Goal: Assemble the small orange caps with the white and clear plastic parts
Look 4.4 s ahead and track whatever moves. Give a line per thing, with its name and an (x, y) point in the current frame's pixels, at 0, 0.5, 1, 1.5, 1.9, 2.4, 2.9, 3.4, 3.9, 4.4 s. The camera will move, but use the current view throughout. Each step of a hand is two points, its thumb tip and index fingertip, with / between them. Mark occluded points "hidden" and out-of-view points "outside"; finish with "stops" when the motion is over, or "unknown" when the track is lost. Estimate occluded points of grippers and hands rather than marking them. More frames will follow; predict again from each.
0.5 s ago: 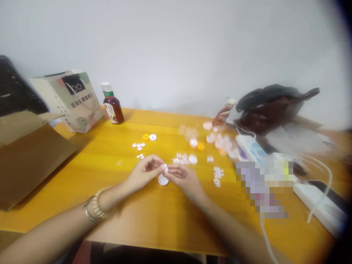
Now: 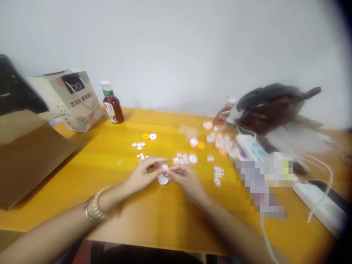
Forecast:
white perforated plastic frame: (165, 168) (162, 168) (164, 173) (164, 173) (165, 171) (167, 168) (167, 170) (171, 163) (170, 165) (169, 166)
round white and orange base: (163, 179) (163, 179) (164, 177) (164, 177) (165, 175) (168, 170) (167, 171) (173, 165) (171, 166) (170, 167)
clear plastic cap: (182, 129) (182, 129) (182, 129) (182, 129) (182, 129) (182, 129) (181, 129) (166, 147) (163, 152) (166, 160)
left hand: (164, 169)/(167, 162) (164, 168)/(164, 166) (163, 173)/(165, 173) (163, 174)/(165, 175) (164, 172)/(166, 171) (178, 135)/(179, 127) (181, 129)/(183, 127) (165, 151)/(167, 142) (162, 159)/(164, 150) (164, 166)/(167, 157)
right hand: (168, 173)/(168, 171) (164, 184)/(168, 172) (165, 179)/(165, 173) (165, 179)/(164, 172) (165, 177)/(164, 169) (166, 177)/(169, 167) (167, 177)/(169, 168) (172, 170)/(172, 163) (168, 173)/(170, 164) (167, 174)/(166, 166)

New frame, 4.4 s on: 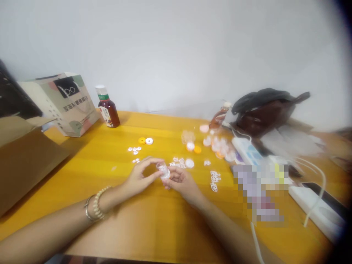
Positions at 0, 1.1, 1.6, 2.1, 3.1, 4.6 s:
left hand: (160, 172)/(163, 163) (164, 174)/(160, 166) (159, 167)/(167, 162) (161, 170)/(163, 158) (163, 172)/(166, 167) (162, 181)/(173, 173)
right hand: (163, 181)/(162, 172) (161, 182)/(163, 175) (165, 178)/(163, 178) (163, 180)/(162, 175) (163, 181)/(162, 176) (168, 178)/(163, 185)

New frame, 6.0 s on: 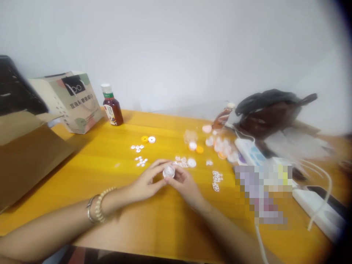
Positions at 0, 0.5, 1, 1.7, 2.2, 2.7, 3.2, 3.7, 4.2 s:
clear plastic cap: (169, 170) (209, 147) (212, 144) (211, 145) hidden hidden hidden hidden hidden
small white gear: (133, 147) (133, 147) (133, 147) (133, 147) (133, 147) (134, 149) (135, 150) (162, 181) (162, 180)
left hand: (168, 179)/(173, 162) (169, 222)/(181, 196) (170, 223)/(181, 197) unknown
right hand: (166, 177)/(166, 168) (203, 149)/(206, 148) (210, 149)/(214, 144) (208, 146)/(212, 143) (183, 176)/(191, 184) stops

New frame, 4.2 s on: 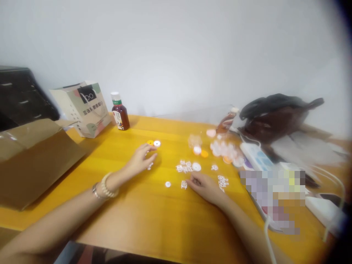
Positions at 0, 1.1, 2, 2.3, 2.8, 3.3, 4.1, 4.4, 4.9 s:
white perforated plastic frame: (184, 184) (184, 184) (188, 176) stops
left hand: (156, 156)/(157, 152) (168, 189)/(173, 178) (169, 189)/(172, 182) (168, 191)/(172, 180) (148, 161)/(151, 158) (129, 167)/(129, 165) (136, 164)/(136, 164) (165, 181)/(163, 181) (167, 183)/(169, 181)
right hand: (188, 180)/(195, 186) (188, 181)/(195, 186) (187, 179)/(195, 185) (180, 184)/(186, 188) (168, 193)/(169, 177) (169, 193)/(170, 179) (176, 181)/(178, 173) (174, 184)/(173, 185) (173, 185)/(171, 185)

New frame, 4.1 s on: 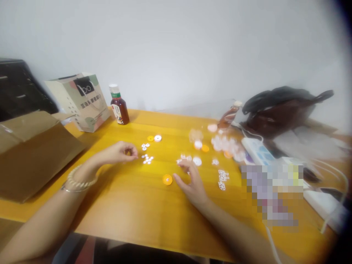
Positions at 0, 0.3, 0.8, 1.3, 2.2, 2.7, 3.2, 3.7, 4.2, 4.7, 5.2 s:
left hand: (136, 158)/(136, 158) (165, 175)/(163, 174) (167, 177)/(169, 174) (167, 177)/(169, 174) (167, 179)/(168, 179) (167, 180)/(168, 180) (166, 178)/(171, 176) (165, 178)/(171, 177) (165, 180)/(170, 177) (165, 184)/(170, 179) (146, 161)/(143, 159)
right hand: (176, 174)/(178, 167) (174, 178)/(173, 179) (173, 178)/(172, 178) (173, 179)/(172, 180) (171, 186)/(171, 175) (172, 184)/(171, 177) (172, 181)/(172, 175) (173, 179)/(169, 176) (173, 179)/(169, 177) (174, 180)/(170, 178) (172, 182)/(173, 175)

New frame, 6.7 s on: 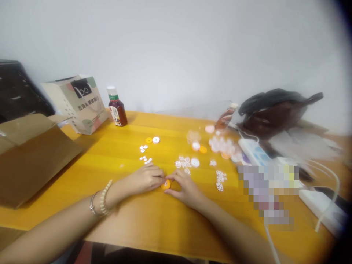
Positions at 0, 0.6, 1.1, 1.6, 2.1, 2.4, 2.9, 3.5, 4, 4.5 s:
tiny white gear: hidden hidden hidden hidden (147, 166) (148, 165) (149, 166) (167, 184) stops
left hand: (163, 182)/(165, 183) (161, 190)/(167, 184) (159, 189)/(168, 184) (157, 179)/(164, 175) (148, 165)/(149, 164) (149, 163)/(149, 166) (149, 166)/(149, 166) (164, 186)/(165, 186) (164, 187)/(166, 186) (160, 187)/(164, 187)

